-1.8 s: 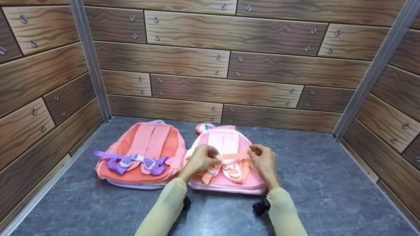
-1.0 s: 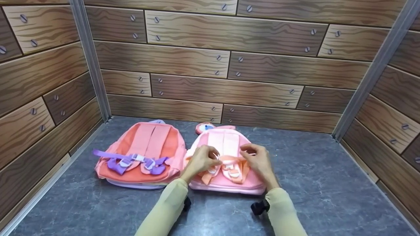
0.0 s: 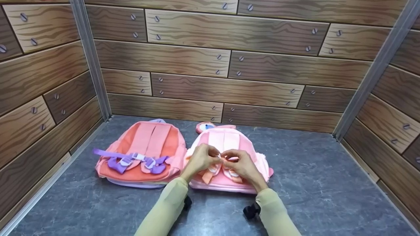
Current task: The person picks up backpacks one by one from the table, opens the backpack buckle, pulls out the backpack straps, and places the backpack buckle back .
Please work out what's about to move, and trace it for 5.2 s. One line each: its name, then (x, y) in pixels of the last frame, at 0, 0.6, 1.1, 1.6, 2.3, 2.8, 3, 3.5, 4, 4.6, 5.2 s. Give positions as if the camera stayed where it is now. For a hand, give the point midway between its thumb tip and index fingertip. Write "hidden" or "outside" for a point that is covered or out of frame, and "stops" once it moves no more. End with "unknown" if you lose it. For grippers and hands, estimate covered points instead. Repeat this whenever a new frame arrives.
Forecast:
right hand: (227, 161) (227, 157) (229, 159) (231, 158) (234, 154) (238, 152) (240, 151) (243, 150) (245, 151) (252, 152) (253, 155)

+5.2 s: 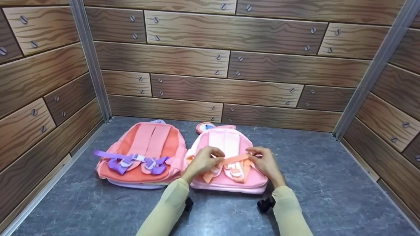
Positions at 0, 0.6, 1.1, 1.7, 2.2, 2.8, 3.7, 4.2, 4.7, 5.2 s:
light pink backpack with orange straps: (226, 160) (226, 160) (227, 160) (226, 160) (226, 160) (227, 160) (236, 161) (245, 162) (257, 162) (268, 163)
left hand: (229, 160) (229, 159) (227, 155) (217, 152) (205, 161) (203, 167) (212, 169) (221, 170) (232, 169) (243, 169)
right hand: (253, 155) (253, 155) (256, 152) (259, 159) (265, 169) (266, 174) (276, 177) (285, 177) (297, 178) (308, 177)

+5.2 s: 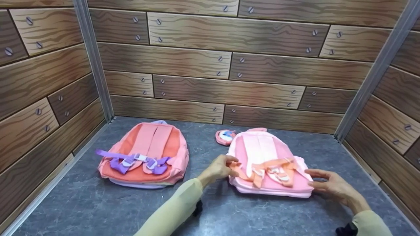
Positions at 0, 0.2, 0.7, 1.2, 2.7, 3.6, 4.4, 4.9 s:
light pink backpack with orange straps: (268, 164) (273, 164) (281, 164) (286, 164) (294, 164) stops
left hand: (244, 170) (248, 170) (256, 170) (262, 171) (268, 172) (242, 161) (197, 160) (174, 160)
right hand: (309, 178) (313, 179) (320, 179) (327, 179) (337, 179) (310, 166) (264, 173) (236, 184)

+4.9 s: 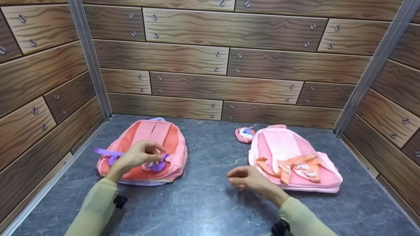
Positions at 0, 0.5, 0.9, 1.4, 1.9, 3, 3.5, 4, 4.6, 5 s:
coral backpack with purple straps: (144, 151) (144, 151) (144, 151) (144, 151) (145, 152) (162, 153) (174, 154) (186, 155) (198, 156) (206, 158)
left hand: (172, 157) (147, 150) (127, 151) (121, 154) (122, 158) (140, 162) (152, 163) (164, 165) (176, 165) (183, 166)
right hand: (234, 180) (217, 179) (205, 180) (192, 177) (187, 170) (203, 168) (216, 168) (227, 167) (241, 170) (248, 173)

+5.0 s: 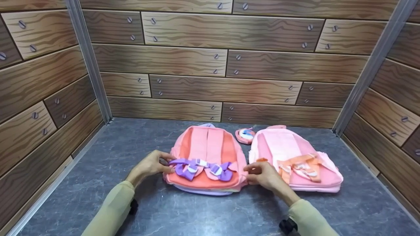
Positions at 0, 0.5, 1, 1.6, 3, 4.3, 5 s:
left hand: (183, 168) (189, 168) (186, 162) (202, 152) (212, 162) (215, 166) (215, 165)
right hand: (249, 174) (256, 176) (250, 168) (231, 160) (220, 163) (218, 166) (217, 166)

